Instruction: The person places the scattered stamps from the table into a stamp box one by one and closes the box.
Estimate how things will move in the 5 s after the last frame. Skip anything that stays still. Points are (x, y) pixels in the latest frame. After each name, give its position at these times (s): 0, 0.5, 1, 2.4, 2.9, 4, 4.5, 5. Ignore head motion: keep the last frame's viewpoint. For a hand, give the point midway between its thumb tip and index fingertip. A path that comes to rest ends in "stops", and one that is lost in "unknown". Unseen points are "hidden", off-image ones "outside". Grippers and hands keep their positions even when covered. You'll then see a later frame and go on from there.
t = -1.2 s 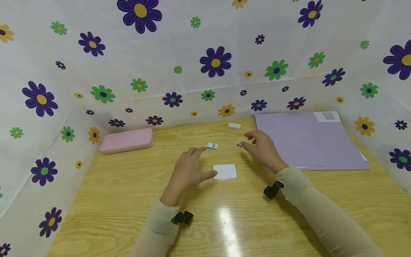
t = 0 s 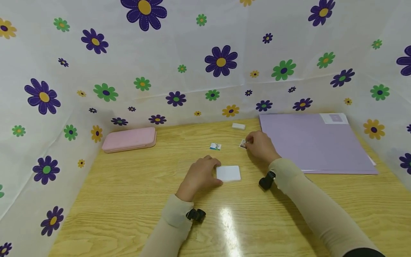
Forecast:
brown picture stamp: (243, 143) (243, 144) (239, 144) (224, 160) (221, 170) (220, 173) stops
right hand: (246, 142) (246, 141) (243, 142) (226, 155) (223, 164) stops

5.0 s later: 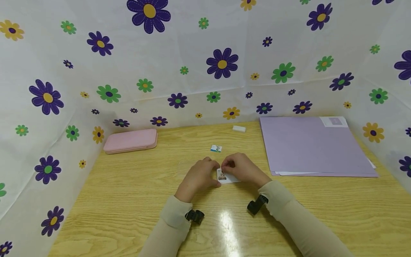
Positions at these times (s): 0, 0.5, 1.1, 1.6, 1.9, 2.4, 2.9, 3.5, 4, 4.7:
white and teal stamp: (216, 148) (216, 148) (216, 148) (216, 148) (215, 148) (215, 149) (216, 150) (217, 150) (222, 151) (228, 159)
right hand: (223, 167) (222, 160) (221, 149) (220, 145) (219, 145) (219, 147) (219, 148) (220, 148) (224, 149) (229, 155)

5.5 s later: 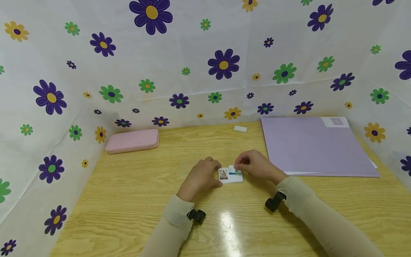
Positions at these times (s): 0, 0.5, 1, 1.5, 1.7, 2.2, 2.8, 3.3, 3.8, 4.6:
left hand: (223, 175) (223, 175) (222, 175) (223, 174) (222, 175) (220, 169) (210, 166) (201, 166) (192, 167) (187, 169)
right hand: (236, 166) (234, 169) (234, 170) (234, 167) (233, 165) (229, 159) (216, 159) (208, 160) (202, 164) (199, 168)

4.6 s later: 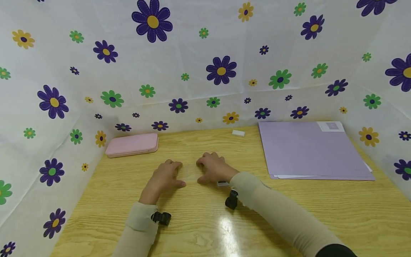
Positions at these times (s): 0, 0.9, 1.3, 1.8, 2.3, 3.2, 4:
clear plastic box lid: (189, 171) (192, 170) (197, 168) (205, 167) (216, 166) (228, 171) (228, 175)
left hand: (186, 172) (188, 169) (191, 168) (198, 167) (208, 167) (220, 170) (221, 174)
right hand: (198, 172) (201, 168) (205, 166) (213, 165) (224, 164) (236, 169) (236, 174)

